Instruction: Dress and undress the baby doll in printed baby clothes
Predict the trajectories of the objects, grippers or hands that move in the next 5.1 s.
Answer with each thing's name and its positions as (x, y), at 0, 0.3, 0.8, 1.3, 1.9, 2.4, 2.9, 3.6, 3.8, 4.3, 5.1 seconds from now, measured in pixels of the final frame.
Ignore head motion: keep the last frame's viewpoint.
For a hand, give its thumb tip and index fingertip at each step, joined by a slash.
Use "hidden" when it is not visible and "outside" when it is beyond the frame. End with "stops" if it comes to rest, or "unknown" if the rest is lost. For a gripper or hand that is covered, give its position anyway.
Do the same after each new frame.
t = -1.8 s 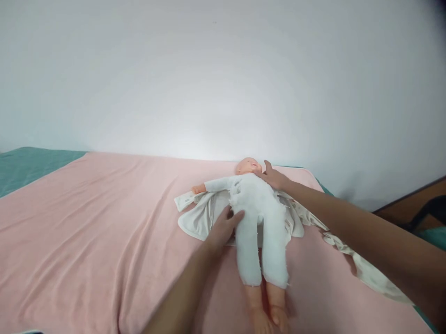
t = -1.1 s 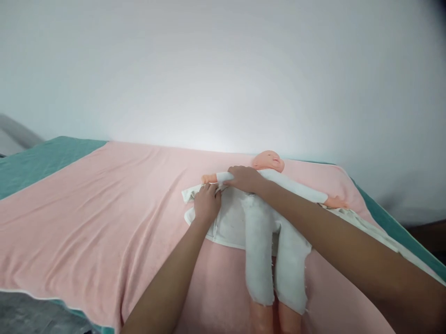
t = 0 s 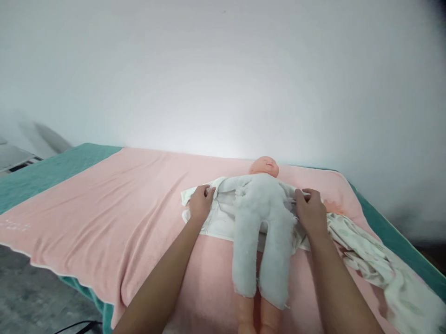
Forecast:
baby doll with white cloth body: (263, 206) (264, 205) (261, 208) (257, 211) (255, 207) (253, 205) (255, 209) (264, 217) (249, 192) (258, 220) (256, 212)
printed baby shirt: (224, 213) (222, 212) (219, 195) (235, 195) (233, 201) (229, 200) (231, 203) (227, 191) (227, 195) (273, 214) (276, 207)
left hand: (213, 189)/(210, 188) (215, 185)/(213, 189) (249, 183)/(247, 184) (239, 215)/(243, 210) (188, 186)/(190, 184) (198, 197)/(192, 189) (229, 245)/(228, 246) (286, 189)/(288, 186) (297, 201)/(298, 196) (285, 193)/(289, 188) (270, 186)/(269, 184)
right hand: (297, 191)/(302, 190) (288, 188)/(291, 186) unknown

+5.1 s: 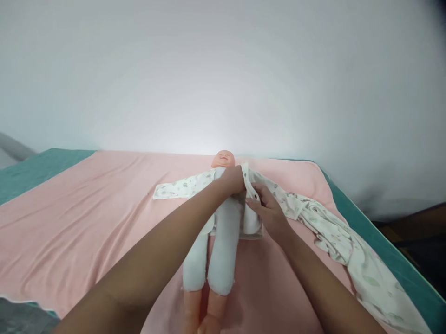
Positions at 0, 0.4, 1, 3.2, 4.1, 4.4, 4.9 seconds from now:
baby doll with white cloth body: (230, 212) (220, 211) (214, 216) (222, 199) (213, 202) stops
printed baby shirt: (249, 204) (237, 203) (229, 198) (219, 193) (217, 194) stops
left hand: (247, 183)/(246, 181) (241, 194)/(245, 178) (219, 171)/(226, 166) unknown
right hand: (246, 200)/(245, 188) (234, 215)/(227, 201) (225, 232)/(212, 222) (257, 180)/(253, 180) (287, 181)/(280, 178) (284, 183)/(284, 180) (284, 186)/(299, 175)

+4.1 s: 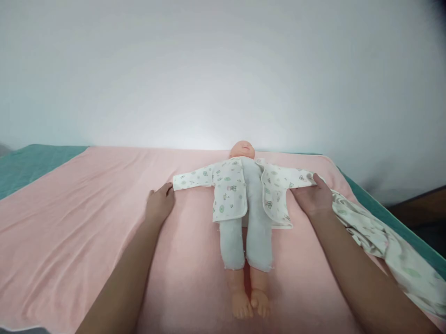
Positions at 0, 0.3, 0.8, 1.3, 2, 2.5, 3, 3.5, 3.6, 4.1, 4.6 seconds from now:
printed baby shirt: (236, 189) (236, 188) (235, 188) (237, 189) (238, 195) (289, 229) hidden hidden hidden hidden hidden
left hand: (174, 189)/(177, 185) (174, 191)/(170, 181) (180, 190)/(174, 180) (235, 225)/(239, 209) (225, 214)/(227, 211) (190, 212)/(186, 209) (214, 213)/(217, 208) unknown
right hand: (316, 174)/(308, 171) (311, 175)/(310, 173) (314, 179)/(329, 167) (270, 206)/(268, 201) (262, 213)/(258, 211) (337, 213)/(340, 208) (382, 217)/(381, 218) unknown

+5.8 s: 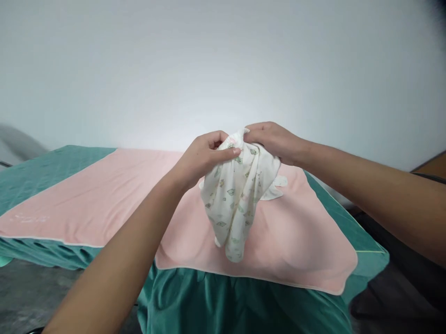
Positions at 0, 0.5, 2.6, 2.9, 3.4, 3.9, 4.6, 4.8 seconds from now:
printed baby pants: (237, 190) (241, 195) (251, 233) (250, 214) (241, 194) (232, 191) (231, 189) (235, 189)
left hand: (240, 148)/(232, 148) (249, 174)/(248, 181) unknown
right hand: (242, 144)/(251, 146) (245, 156)/(252, 157) (256, 216)/(251, 214) (258, 214)/(253, 202) (256, 188)/(255, 185) (235, 187)/(235, 187) (232, 183)/(230, 182) (239, 174)/(235, 175)

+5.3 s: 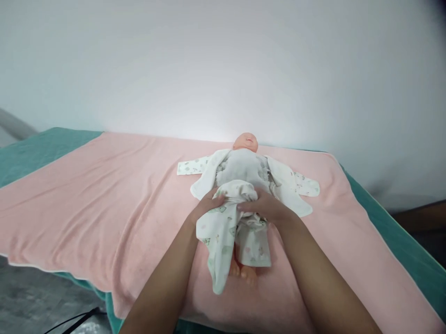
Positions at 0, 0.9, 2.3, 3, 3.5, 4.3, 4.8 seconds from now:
baby doll with white cloth body: (242, 173) (242, 173) (245, 186) (241, 170) stops
printed baby pants: (230, 225) (236, 235) (238, 256) (234, 233) (234, 229) (241, 213) (241, 215)
left hand: (228, 199)/(236, 191) (218, 225)/(228, 207) (211, 250)/(210, 247) (219, 195)/(222, 187) (213, 192)/(226, 192) (215, 170)/(214, 177) (223, 175)/(221, 164)
right hand: (238, 207)/(234, 202) (233, 223)/(230, 217) (238, 237)/(244, 237) (234, 216)/(241, 220) (240, 197)/(240, 207) (277, 176)/(275, 177) (267, 180)/(267, 170)

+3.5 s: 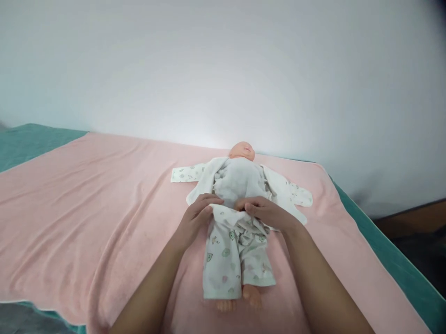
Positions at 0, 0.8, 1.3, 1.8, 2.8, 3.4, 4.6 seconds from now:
baby doll with white cloth body: (240, 186) (240, 186) (240, 186) (240, 186) (240, 186) (240, 186) (241, 170)
printed baby pants: (234, 245) (240, 225) stops
left hand: (212, 203)/(225, 203) (213, 179)/(211, 185) (222, 184)/(218, 172) (224, 180)/(220, 169) (228, 169)/(223, 171) (219, 181)/(218, 182) (228, 186)/(230, 182)
right hand: (241, 209)/(240, 220) (276, 187)/(274, 187) (266, 190)/(266, 180) (265, 186)/(263, 172) (257, 177)/(261, 180) (264, 187)/(264, 191) (262, 198)/(258, 191)

